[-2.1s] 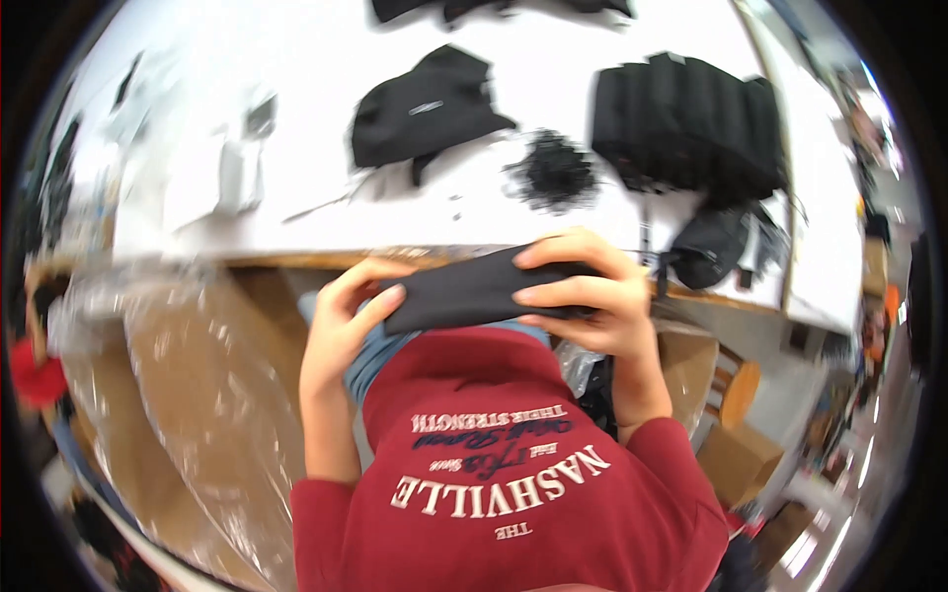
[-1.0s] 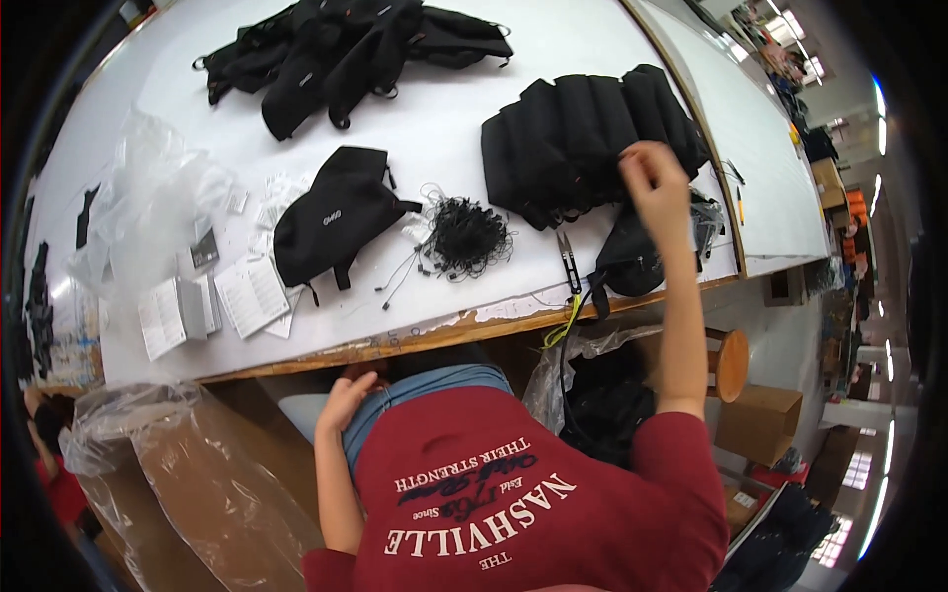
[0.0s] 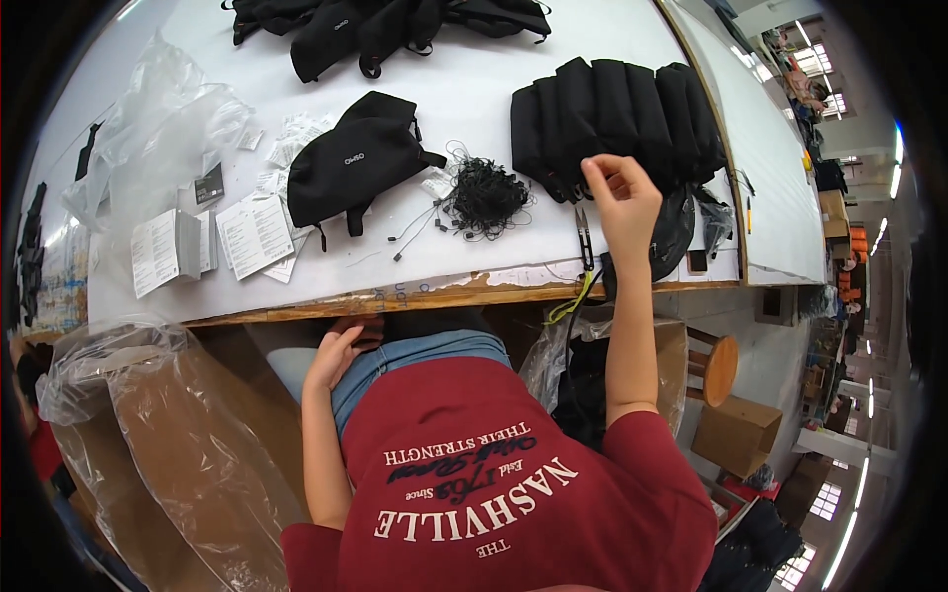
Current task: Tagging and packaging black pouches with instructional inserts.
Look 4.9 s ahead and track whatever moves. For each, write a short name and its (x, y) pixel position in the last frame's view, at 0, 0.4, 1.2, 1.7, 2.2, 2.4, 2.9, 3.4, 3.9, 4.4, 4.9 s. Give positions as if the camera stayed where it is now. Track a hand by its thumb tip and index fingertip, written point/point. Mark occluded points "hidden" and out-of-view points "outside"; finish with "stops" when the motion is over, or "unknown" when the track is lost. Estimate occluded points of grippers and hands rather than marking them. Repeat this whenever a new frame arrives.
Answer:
black zip pouch: (355, 166) (355, 166) (355, 166) (355, 166) (355, 166) (355, 166) (355, 166) (355, 166) (355, 166) (344, 168) (340, 198)
folded black and white booklet tag: (255, 234) (255, 234) (255, 234) (255, 234) (228, 236) (236, 247) (338, 299) (372, 316) (416, 376) (434, 296) (426, 279)
thin black tag string: (582, 167) (624, 94) (570, 63) (587, 105) (601, 144) (585, 167) (408, 280) (400, 279) (409, 334) (460, 296) (441, 268)
right hand: (588, 165)/(591, 166) (634, 92)/(623, 90) (563, 76)/(561, 50) (605, 104)/(613, 82) (613, 139)/(620, 112) (593, 171)/(596, 140) (416, 285)/(425, 215) (405, 290)/(403, 253) (418, 335)/(419, 335) (461, 295)/(461, 296) (443, 275)/(444, 275)

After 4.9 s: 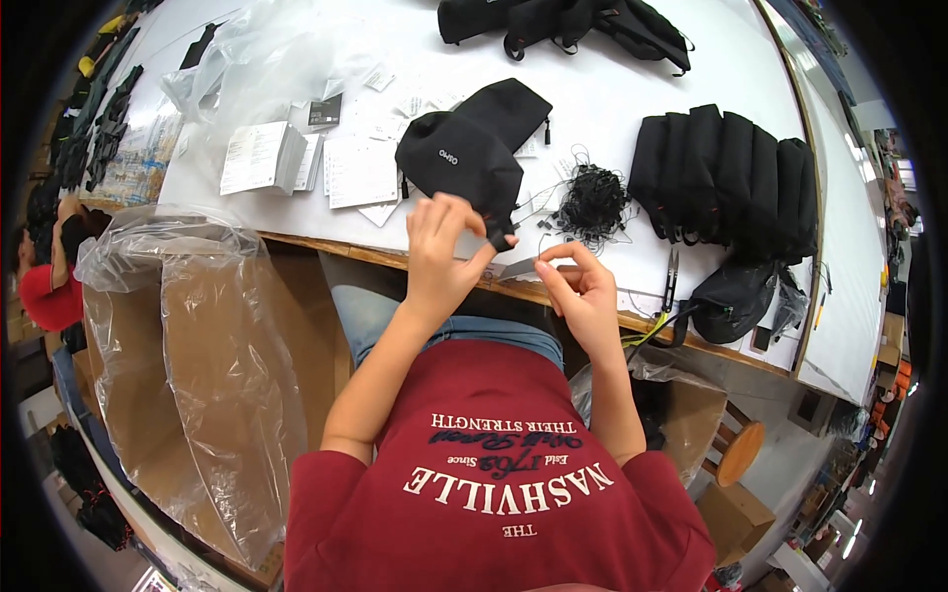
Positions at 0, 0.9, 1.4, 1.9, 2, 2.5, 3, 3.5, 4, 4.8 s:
black zip pouch: (459, 164) (452, 195) (446, 202) (446, 202) (446, 202) (446, 202) (472, 181) (477, 256) (479, 279) (472, 289)
folded black and white booklet tag: (520, 268) (499, 280) (494, 274) (493, 271) (490, 273) (501, 304) (485, 310) hidden hidden hidden
thin black tag string: (536, 262) (480, 271) (499, 287) (493, 297) (492, 304) hidden hidden hidden hidden hidden
left hand: (494, 239)/(483, 234) (450, 262)/(451, 257) (483, 292)/(480, 294) (485, 305)/(479, 308) (485, 312)/(478, 312) (498, 339)/(495, 330) (492, 318)/(487, 290) (452, 279)/(466, 262) (456, 300)/(470, 279) (445, 332)/(460, 321)
right hand: (536, 269)/(536, 269) (528, 266)/(533, 264) (514, 273)/(510, 259) (502, 293)/(501, 275) (499, 300)/(496, 283) (483, 254)/(487, 238) (504, 230)/(509, 213) (539, 279)/(537, 266) (533, 290)/(529, 277) (533, 269)/(529, 260)

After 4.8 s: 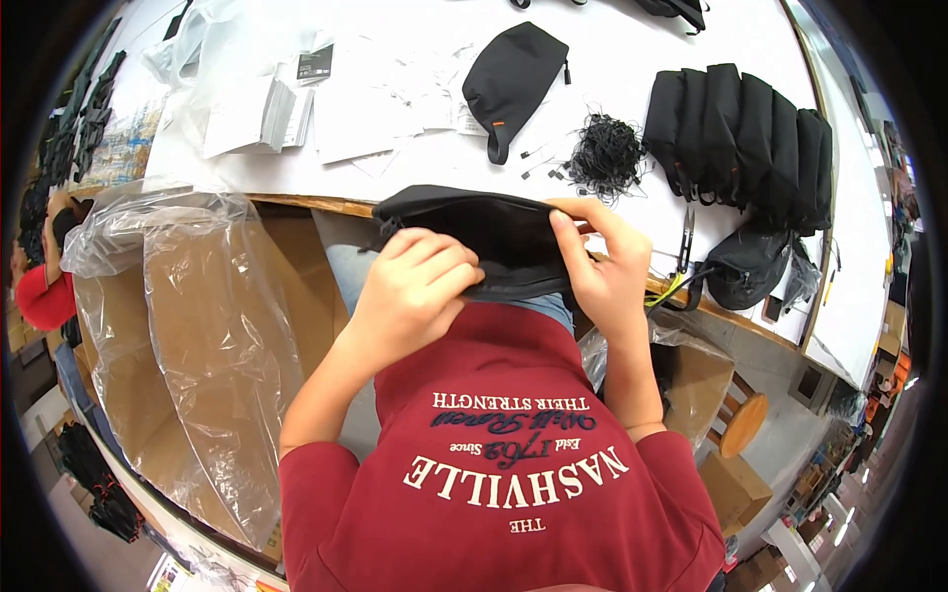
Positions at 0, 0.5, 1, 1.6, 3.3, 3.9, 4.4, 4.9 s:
black zip pouch: (481, 241) (420, 301) (415, 314) (429, 331) (492, 283) (490, 269) (488, 220) (435, 200)
folded black and white booklet tag: hidden (507, 280) (496, 287) (616, 220) hidden hidden hidden hidden
small white desiccant packet: hidden hidden hidden hidden hidden (424, 109) (386, 172) hidden
left hand: (451, 290)/(468, 277) (409, 326)/(390, 315) (398, 329)/(406, 312) (422, 349)/(428, 332) (489, 308)/(488, 294) (421, 116)/(420, 110) (445, 217)/(409, 165) (423, 206)/(422, 175)
right hand: (549, 220)/(545, 210) (501, 305)/(493, 238) (485, 311)/(474, 277) (608, 240)/(604, 228) (516, 303)/(532, 293) (530, 317)/(532, 301) (534, 285)/(535, 265) (540, 240)/(525, 229)

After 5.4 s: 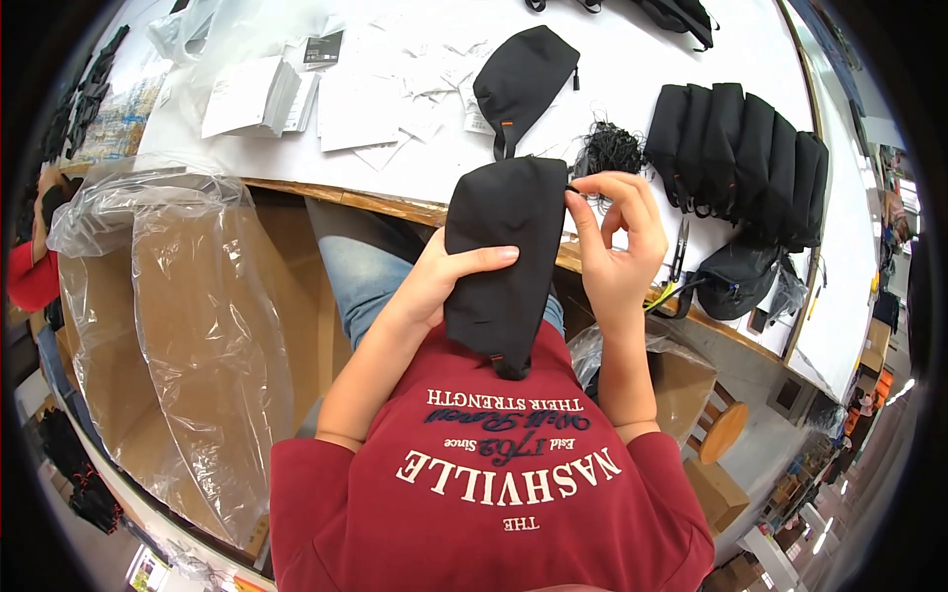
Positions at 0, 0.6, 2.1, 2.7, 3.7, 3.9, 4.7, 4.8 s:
black zip pouch: (504, 259) (443, 215) (563, 210) (818, 176) stops
left hand: (510, 252)/(516, 221) (413, 182)/(444, 184) (412, 224)/(410, 188) (378, 237)/(382, 242) (383, 236)/(387, 239) stops
right hand: (571, 197)/(580, 185) (507, 302)/(507, 290) (591, 244)/(612, 221) (792, 196)/(808, 192) (578, 156)/(588, 153) (608, 133)/(616, 133) (615, 109)/(623, 110) (620, 120)/(625, 122)

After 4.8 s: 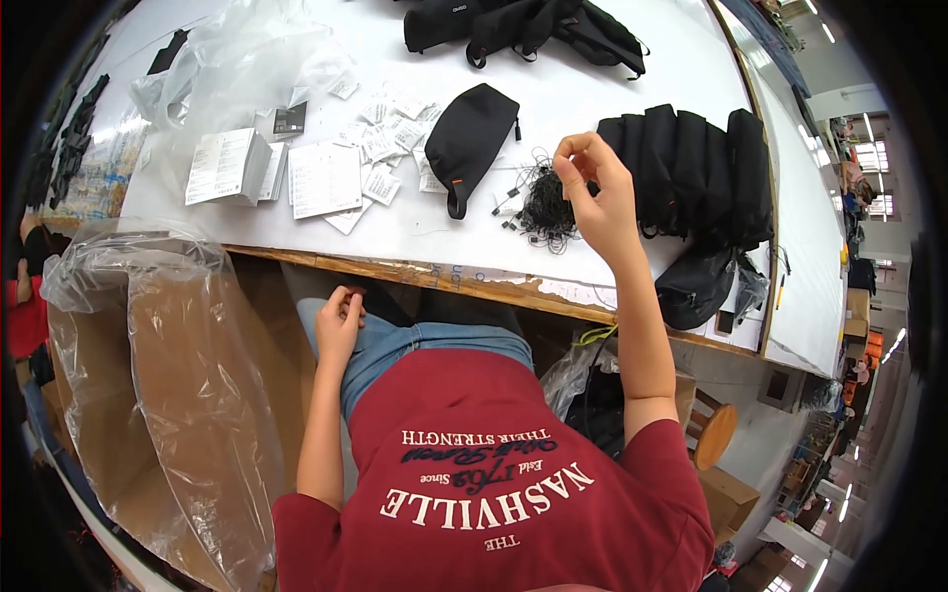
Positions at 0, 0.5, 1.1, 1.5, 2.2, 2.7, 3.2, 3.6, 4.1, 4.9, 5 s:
black zip pouch: (471, 138) (471, 138) (471, 138) (471, 138) (471, 138) (471, 138) (471, 138) (471, 138) (471, 138) (470, 178) (471, 193)
folded black and white booklet tag: (326, 179) (326, 179) (326, 179) (324, 186) (438, 268) (436, 283) (452, 281) (456, 323) (480, 329) (505, 285) (497, 255)
thin black tag string: hidden (531, 235) (530, 234) (536, 254) (456, 274) (470, 258) (483, 267) (473, 298) (468, 285) (503, 256) (479, 262)
left hand: (357, 295)/(360, 297) (357, 296)/(359, 297) (391, 216)/(361, 194) (355, 193)/(298, 169) (451, 286)/(440, 250) (446, 281)/(441, 263) (443, 289)/(450, 274) (459, 295)/(468, 292) (462, 283)/(461, 286) (469, 249)/(476, 229) (464, 263)/(471, 248)
right hand: (554, 163)/(559, 165) (535, 233)/(540, 224) (531, 233)/(537, 232) (537, 257)/(543, 255) (460, 278)/(463, 273) (473, 262)/(476, 259) (482, 271)/(484, 264) (480, 303)/(485, 292) (474, 293)/(480, 294) (504, 264)/(501, 258) (485, 272)/(484, 266)

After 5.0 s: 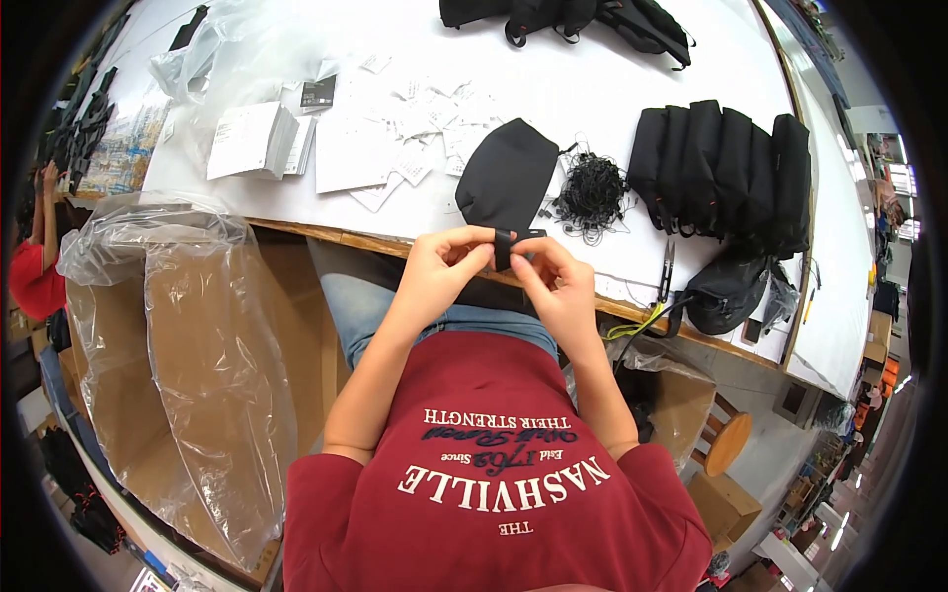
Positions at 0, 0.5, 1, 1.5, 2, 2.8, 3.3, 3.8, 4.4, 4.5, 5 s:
black zip pouch: (507, 178) (492, 182) (497, 186) (497, 186) (497, 186) (512, 231) (498, 248) (484, 280) (473, 327) (466, 327) (445, 351)
folded black and white booklet tag: (530, 244) (507, 259) (515, 248) (511, 249) (535, 307) hidden hidden hidden hidden hidden hidden
thin black tag string: (511, 250) (488, 264) (510, 263) (512, 270) hidden hidden hidden hidden hidden hidden hidden
left hand: (495, 250)/(503, 235) (462, 237)/(463, 235) (496, 271)/(493, 265) (499, 277)/(495, 271) (516, 307)/(513, 299) (482, 260)/(512, 243) (461, 276)/(481, 263) (464, 299)/(475, 284) (453, 353)/(461, 337) (436, 353)/(441, 335) (421, 380)/(436, 363)
right hand: (517, 260)/(516, 254) (523, 273)/(533, 265) (530, 262)/(527, 257) (521, 262)/(520, 262) (562, 228)/(549, 233) (541, 274)/(533, 259) (539, 276)/(523, 251) (523, 294)/(504, 277) (496, 294)/(473, 269) (519, 287)/(490, 264) (497, 316)/(470, 290)

